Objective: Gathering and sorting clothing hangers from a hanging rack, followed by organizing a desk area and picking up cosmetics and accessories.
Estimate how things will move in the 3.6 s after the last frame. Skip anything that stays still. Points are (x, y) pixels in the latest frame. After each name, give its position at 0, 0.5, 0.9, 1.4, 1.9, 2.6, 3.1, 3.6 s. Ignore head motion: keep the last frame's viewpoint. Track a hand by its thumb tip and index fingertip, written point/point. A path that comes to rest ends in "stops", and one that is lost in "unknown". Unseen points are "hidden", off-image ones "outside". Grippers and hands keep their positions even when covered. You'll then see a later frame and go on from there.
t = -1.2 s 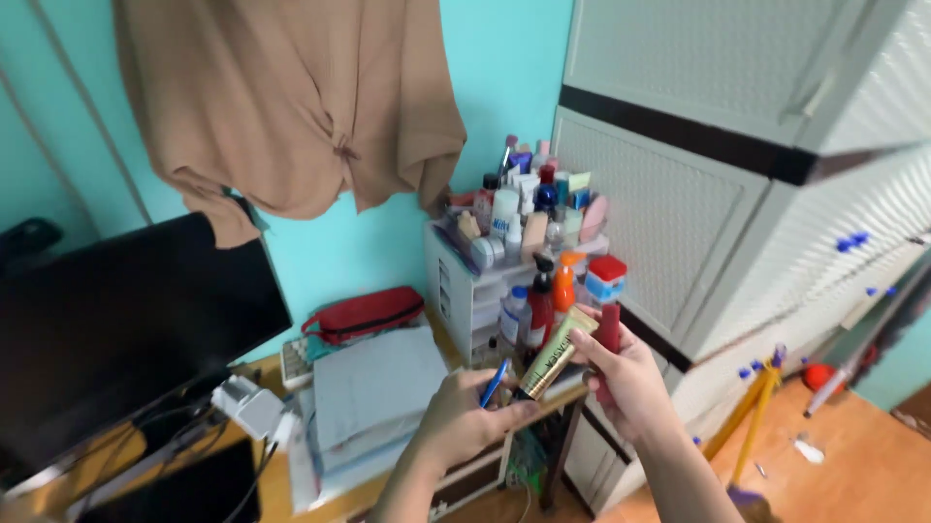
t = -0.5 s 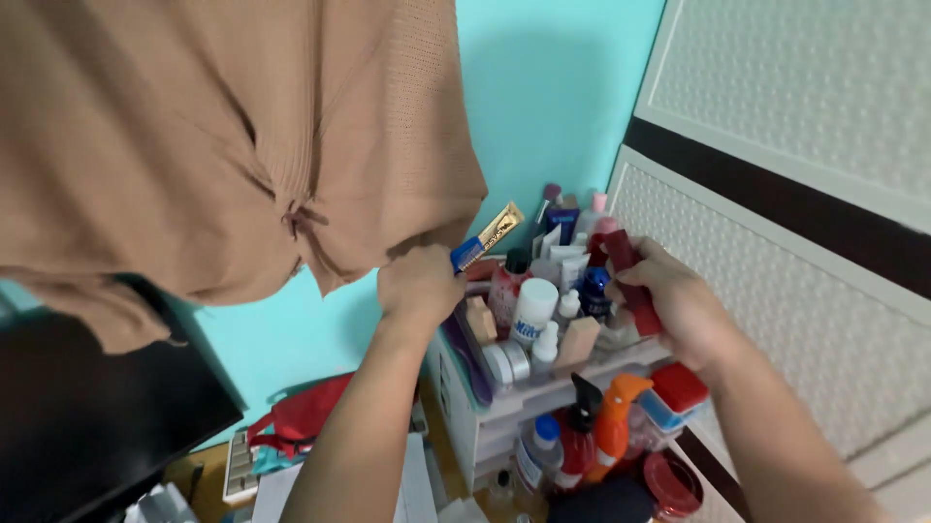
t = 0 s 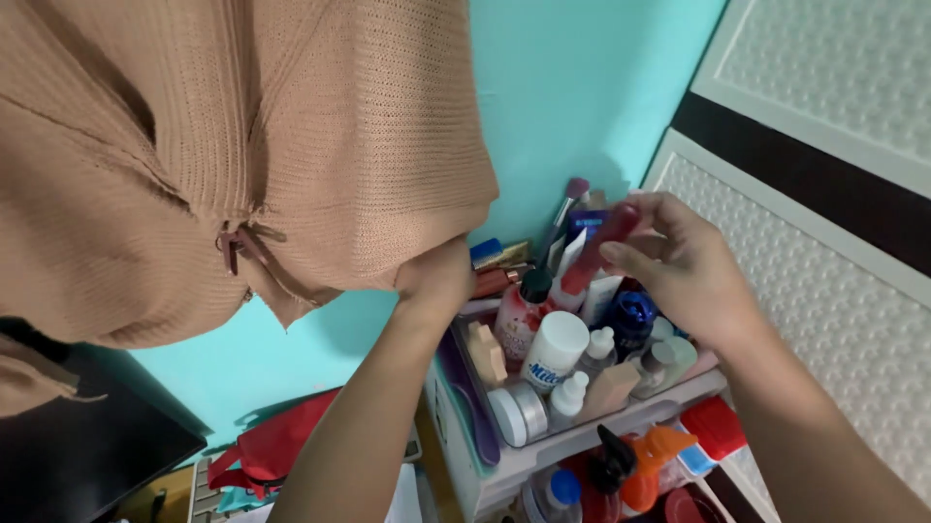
gold cosmetic tube: (503, 257) hidden hidden hidden (477, 227) stops
dark red cosmetic tube: (599, 248) (479, 300) (463, 299) (436, 298) (398, 297) stops
blue comb: (483, 251) (425, 293) (429, 361) (406, 321) (399, 346) (432, 328) (482, 330) (482, 330)
left hand: (453, 264)/(455, 232) (463, 294)/(433, 269) (436, 273)/(446, 304) (423, 298)/(429, 321) (405, 340)/(404, 331) (418, 346)/(429, 332) (285, 473)/(296, 432) (307, 508)/(264, 509)
right hand: (611, 248)/(609, 219) (514, 293)/(477, 277) (446, 328)/(433, 310) (463, 337)/(456, 330) (455, 305)/(449, 303) (446, 366)/(447, 359) (418, 498)/(419, 438) (438, 484)/(447, 430)

